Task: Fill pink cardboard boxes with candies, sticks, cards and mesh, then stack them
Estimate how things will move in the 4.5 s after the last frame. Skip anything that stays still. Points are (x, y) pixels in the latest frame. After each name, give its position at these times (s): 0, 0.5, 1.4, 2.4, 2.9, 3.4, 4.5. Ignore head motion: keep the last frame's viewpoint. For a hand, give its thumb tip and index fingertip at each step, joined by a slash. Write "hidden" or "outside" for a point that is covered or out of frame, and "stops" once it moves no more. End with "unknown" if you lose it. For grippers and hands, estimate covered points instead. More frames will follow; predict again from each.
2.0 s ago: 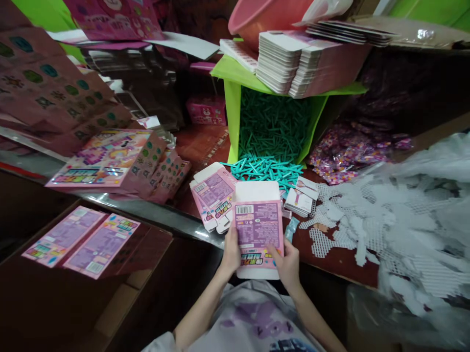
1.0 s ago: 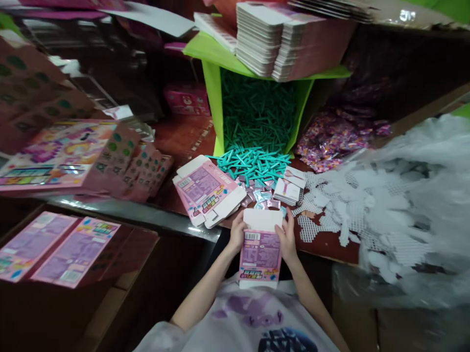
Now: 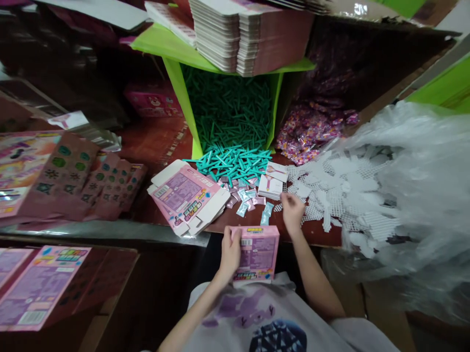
pink cardboard box: (255, 252) (244, 244) (258, 256) stops
white card with pink picture: (276, 173) (282, 175) (266, 223) hidden hidden hidden hidden
teal plastic stick: hidden hidden hidden hidden hidden (234, 169) (251, 217)
white plastic mesh piece: hidden hidden hidden (289, 168) (304, 157) (306, 159) (305, 201)
bag of colorful candies: hidden hidden hidden hidden hidden (313, 146) (304, 179)
left hand: (238, 229)/(239, 235) (291, 281)/(284, 271) (245, 210)/(248, 202) (237, 175)/(240, 175) (241, 172)/(242, 172) (238, 168)/(240, 168) (243, 204)/(240, 202)
right hand: (283, 194)/(280, 197) (290, 176)/(288, 178) (276, 215)/(276, 215) (284, 168)/(292, 167) (309, 149)/(309, 151) (312, 150)/(317, 150) (314, 182)/(320, 182)

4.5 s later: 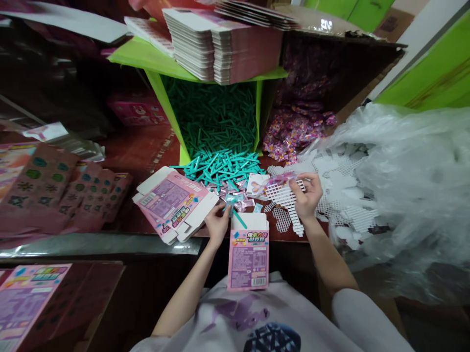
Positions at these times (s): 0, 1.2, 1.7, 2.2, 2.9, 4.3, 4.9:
pink cardboard box: (249, 256) (249, 256) (248, 260) (246, 263) (249, 266) (238, 264) outside
white plastic mesh piece: (285, 198) (261, 212) (247, 224) hidden hidden hidden hidden
bag of colorful candies: (283, 178) (242, 218) hidden hidden hidden hidden hidden
left hand: (231, 207)/(228, 205) (237, 223)/(237, 209) (234, 228)/(233, 219) (239, 233)/(240, 232) (232, 240)/(233, 231) (230, 265)/(228, 253) outside
right hand: (292, 181)/(298, 180) (267, 207)/(274, 205) (256, 219)/(258, 216) (256, 228)/(259, 233) (262, 239)/(260, 228) (270, 248)/(261, 232) (235, 239)/(230, 236)

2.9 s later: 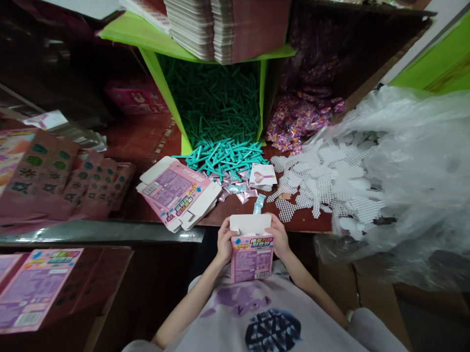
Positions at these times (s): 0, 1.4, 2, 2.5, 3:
pink cardboard box: (252, 254) (241, 252) outside outside outside
left hand: (236, 229)/(236, 220) (234, 252)/(232, 241) outside (14, 228)/outside (177, 215)/(172, 211)
right hand: (265, 229)/(263, 218) (274, 236)/(265, 221) (238, 228)/(233, 225) (205, 193)/(211, 186) (202, 201)/(206, 202)

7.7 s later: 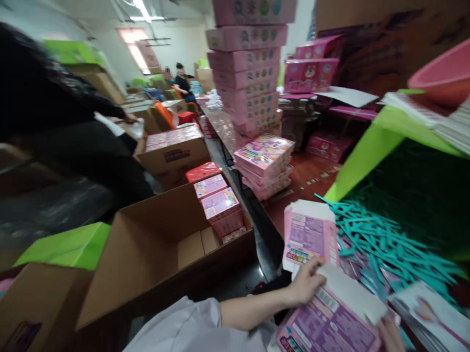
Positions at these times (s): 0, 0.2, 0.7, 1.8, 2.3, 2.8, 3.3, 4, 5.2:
pink cardboard box: (330, 318) (319, 333) (323, 336) outside outside outside outside outside outside
white card with pink picture: (430, 315) (430, 315) (430, 315) (434, 306) (442, 307) outside hidden hidden hidden
left hand: (325, 280)/(327, 266) (333, 276)/(330, 278) (333, 282)/(334, 280) outside outside (392, 327)/(403, 321) (382, 285)/(379, 283) (368, 253)/(369, 255) (422, 340)/(429, 350)

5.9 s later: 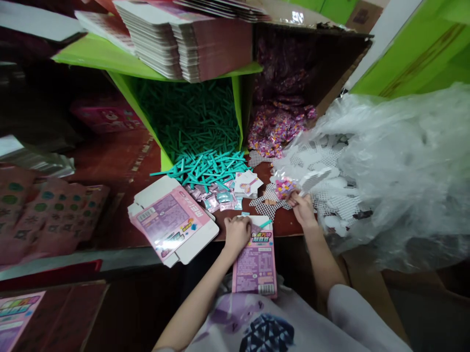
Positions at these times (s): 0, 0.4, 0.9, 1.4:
white plastic mesh piece: (312, 182) (276, 192) (259, 199) hidden
bag of colorful candies: (286, 188) (262, 207) (240, 218) (240, 213)
left hand: (248, 225)/(251, 225) (252, 228)/(251, 229) (232, 214)/(229, 212) (234, 213)/(227, 209)
right hand: (290, 193)/(295, 197) (269, 208)/(270, 209) (270, 209)/(269, 209) (258, 231)/(258, 228)

